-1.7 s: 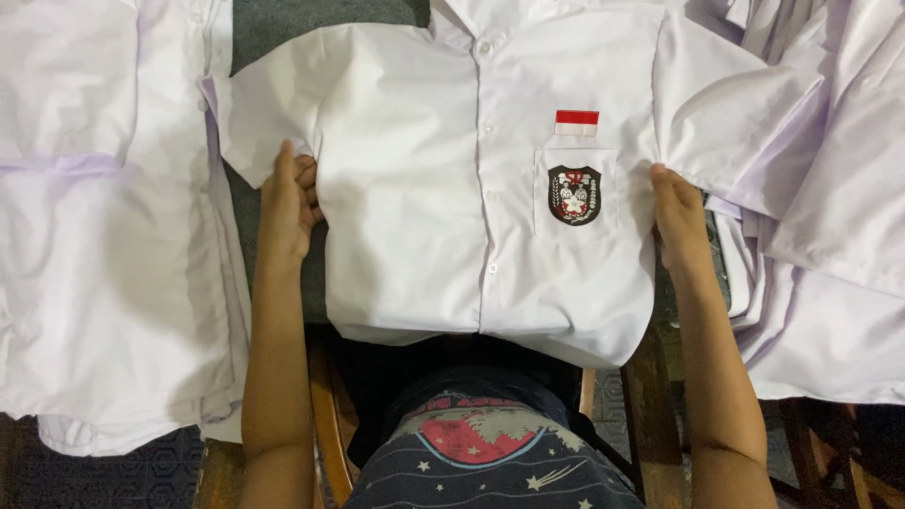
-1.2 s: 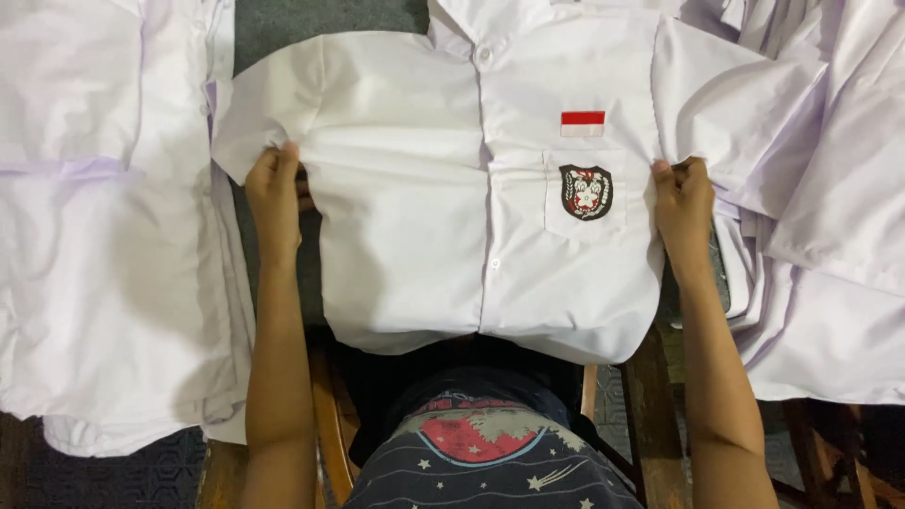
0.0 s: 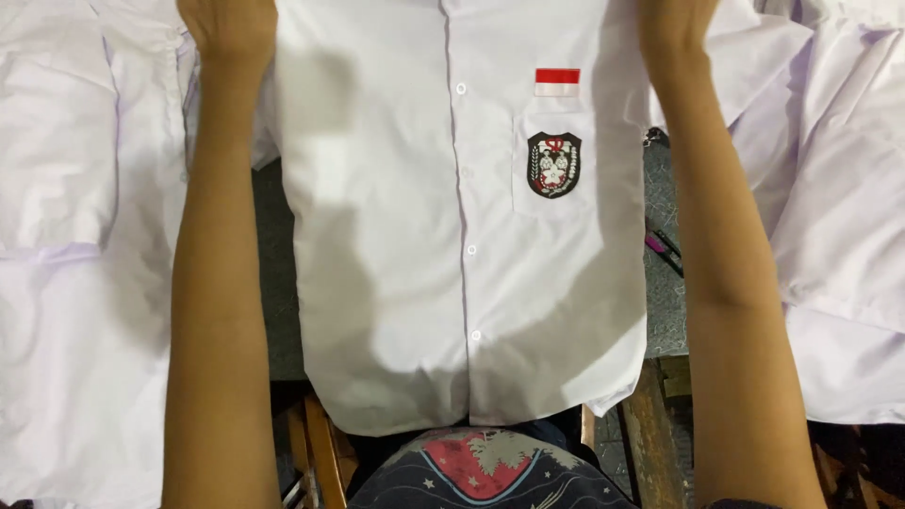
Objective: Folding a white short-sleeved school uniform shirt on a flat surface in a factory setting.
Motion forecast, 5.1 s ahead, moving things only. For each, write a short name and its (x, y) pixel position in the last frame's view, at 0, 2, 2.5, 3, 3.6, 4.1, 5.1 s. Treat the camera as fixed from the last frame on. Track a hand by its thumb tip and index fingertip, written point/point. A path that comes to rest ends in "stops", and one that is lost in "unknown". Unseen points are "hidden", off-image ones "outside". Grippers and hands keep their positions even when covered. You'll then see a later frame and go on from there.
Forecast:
left hand: outside/(248, 10) (275, 109)/(214, 111) unknown
right hand: (653, 8)/(651, 5) (323, 356)/(297, 315) (361, 430)/(352, 404) (352, 451)/(362, 446) (484, 222)/(477, 224) (629, 125)/(645, 162) (620, 127)/(628, 156)

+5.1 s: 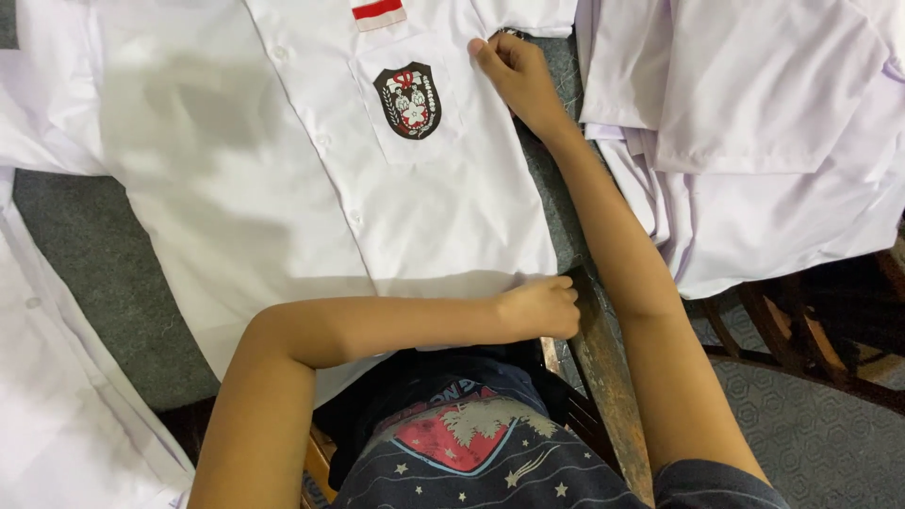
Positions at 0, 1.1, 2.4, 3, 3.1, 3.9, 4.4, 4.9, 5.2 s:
left hand: (535, 305)/(534, 324) (572, 352)/(606, 334) (314, 113)/(324, 102) outside outside outside (295, 172)/(280, 118) (241, 321)/(191, 282) (172, 276)/(117, 246)
right hand: (473, 41)/(495, 73) (469, 38)/(491, 72) (483, 27)/(509, 30) (342, 285)/(325, 241) (340, 283)/(323, 238) (359, 317)/(332, 297) (381, 206)/(363, 163) (465, 220)/(448, 179) (515, 126)/(524, 96)

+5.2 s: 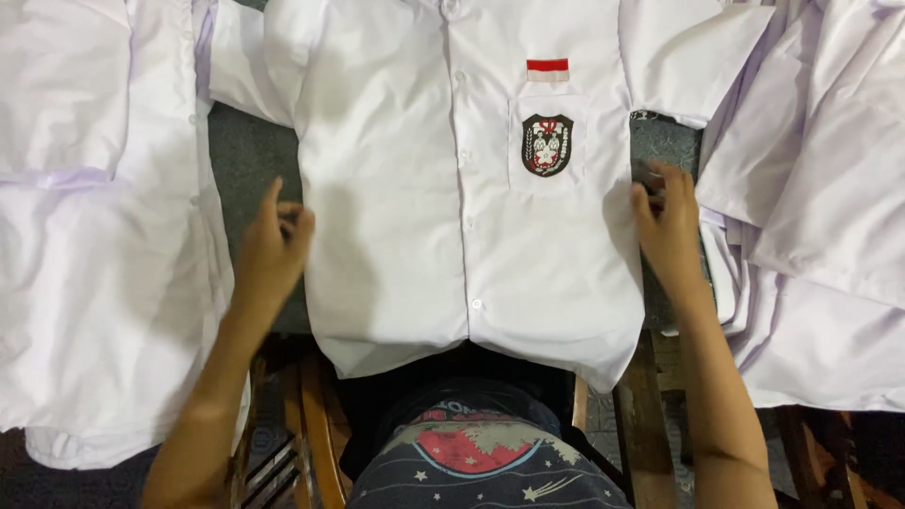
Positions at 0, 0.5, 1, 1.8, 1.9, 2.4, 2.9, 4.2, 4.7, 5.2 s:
white short-sleeved school uniform shirt: (464, 173) (467, 179) (463, 196) (471, 291) (470, 293) (470, 293) (472, 286) (470, 269) stops
left hand: (312, 218)/(279, 181) (280, 69)/(294, 79) (244, 109)/(228, 91) (258, 298)/(241, 285) (225, 306)/(175, 304) (412, 180)/(404, 151) (439, 89)/(433, 97) (463, 75)/(452, 80) (457, 68)/(446, 67) (461, 142)/(478, 121)
right hand: (635, 187)/(651, 164) (651, 93)/(651, 106) (657, 128)/(699, 107) (665, 303)/(663, 301) (699, 305)/(679, 329) (501, 152)/(497, 124) (490, 129)/(500, 117) (519, 109)/(511, 128) (517, 103)/(527, 141) (503, 120)/(501, 130)

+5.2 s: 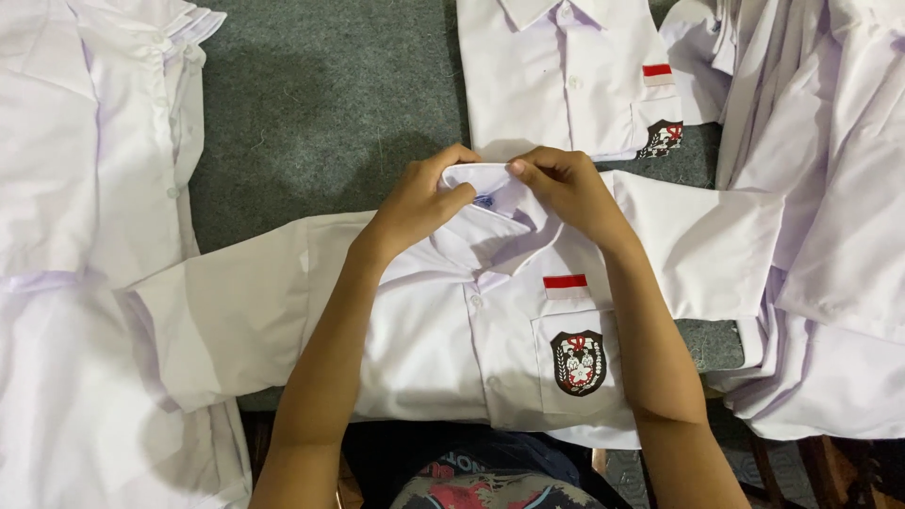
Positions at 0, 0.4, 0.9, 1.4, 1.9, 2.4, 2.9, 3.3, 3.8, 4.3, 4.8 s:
left hand: (467, 202)/(484, 175) (437, 196)/(477, 167) (439, 186)/(442, 195) (455, 178)/(472, 179) (439, 197)/(435, 194) (419, 201)/(449, 177) (426, 195)/(441, 201) (428, 192)/(433, 192) (435, 187)/(435, 192) (461, 224)/(491, 246) (487, 223)/(455, 224)
right hand: (511, 171)/(508, 180) (501, 171)/(496, 196) (519, 169)/(511, 187) (530, 170)/(529, 196) (527, 160)/(531, 188) (542, 150)/(525, 169) (528, 155)/(514, 173) (534, 153)/(521, 171) (460, 249)/(479, 237) (484, 290)/(493, 292) (523, 305)/(525, 315)

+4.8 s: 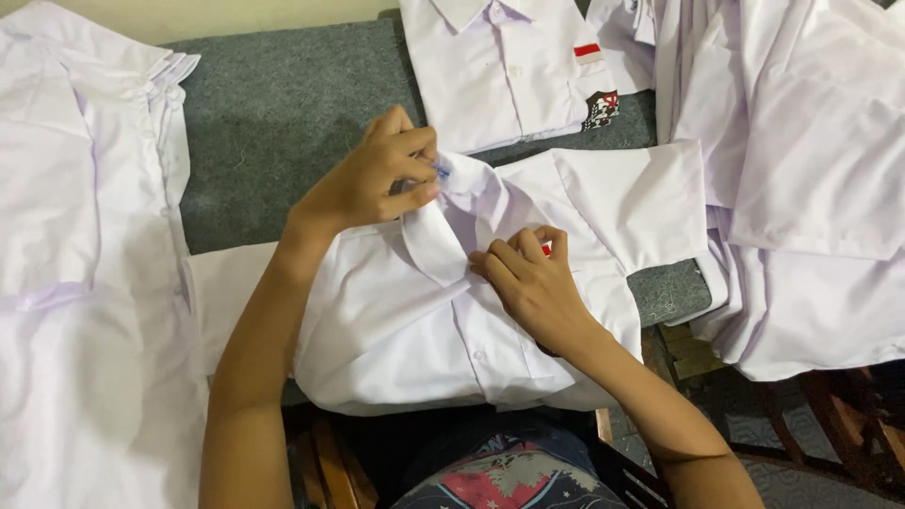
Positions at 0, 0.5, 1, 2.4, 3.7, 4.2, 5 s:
left hand: (440, 190)/(415, 197) (441, 221)/(421, 223) (427, 224)/(408, 221) (442, 189)/(430, 184) (470, 196)/(468, 211) (485, 209)/(473, 210) (301, 222)/(301, 225)
right hand: (483, 258)/(487, 269) (457, 275)/(475, 257) (464, 267)/(487, 269) (517, 233)/(499, 232) (503, 236)/(484, 230) (496, 260)/(493, 220) (557, 154)/(564, 144)

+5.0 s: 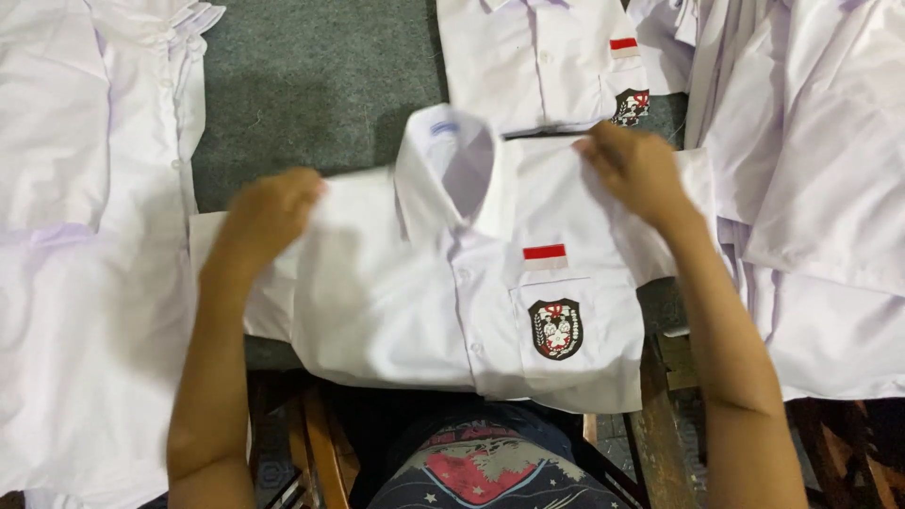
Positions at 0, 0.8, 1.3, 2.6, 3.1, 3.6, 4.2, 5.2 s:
left hand: (318, 189)/(317, 192) (434, 206)/(409, 148) (408, 185)/(391, 146) (406, 138)/(407, 155) (408, 135)/(407, 141) (400, 130)/(395, 138) (390, 112)/(373, 142) (304, 149)/(293, 151)
right hand: (583, 151)/(591, 141) (481, 170)/(494, 117) (505, 153)/(509, 125) (506, 125)/(497, 133) (507, 122)/(504, 134) (499, 129)/(527, 155) (500, 114)/(533, 135) (617, 142)/(644, 133)

